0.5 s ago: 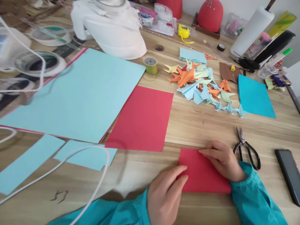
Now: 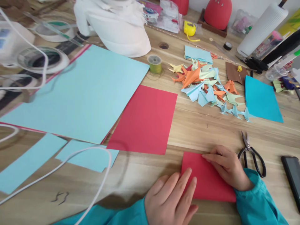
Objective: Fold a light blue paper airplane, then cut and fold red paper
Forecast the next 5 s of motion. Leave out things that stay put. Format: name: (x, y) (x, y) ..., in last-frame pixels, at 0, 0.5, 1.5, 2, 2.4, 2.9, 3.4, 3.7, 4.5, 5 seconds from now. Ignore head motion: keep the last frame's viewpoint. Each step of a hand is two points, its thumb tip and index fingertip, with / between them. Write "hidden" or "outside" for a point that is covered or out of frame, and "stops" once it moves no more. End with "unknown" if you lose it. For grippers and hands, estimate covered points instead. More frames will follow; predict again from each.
left hand: (195, 203)/(196, 179) (194, 197)/(197, 173) (194, 168)/(193, 165) (193, 185)/(192, 161) (191, 201)/(193, 162) (198, 174)/(194, 160) (199, 177)/(198, 160) (201, 192)/(200, 160) (200, 195)/(201, 160) (198, 193)/(203, 161)
right hand: (211, 159)/(202, 157) (210, 159)/(202, 157) (211, 159)/(202, 156) (211, 158)/(202, 155) (210, 158)/(202, 154) (210, 157)/(202, 153) (210, 157)/(202, 154) (210, 157)/(202, 154) (211, 158)/(204, 154) (224, 161)/(220, 151)

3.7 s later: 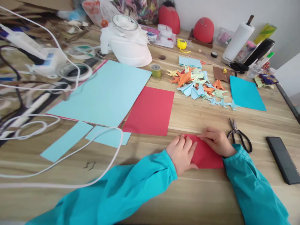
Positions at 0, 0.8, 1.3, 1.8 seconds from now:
left hand: (197, 167)/(195, 142) (197, 169)/(196, 142) (195, 169)/(198, 143) (192, 170)/(203, 149)
right hand: (202, 137)/(196, 137) (203, 137)/(198, 136) (213, 139)/(210, 132) (218, 149)/(217, 139)

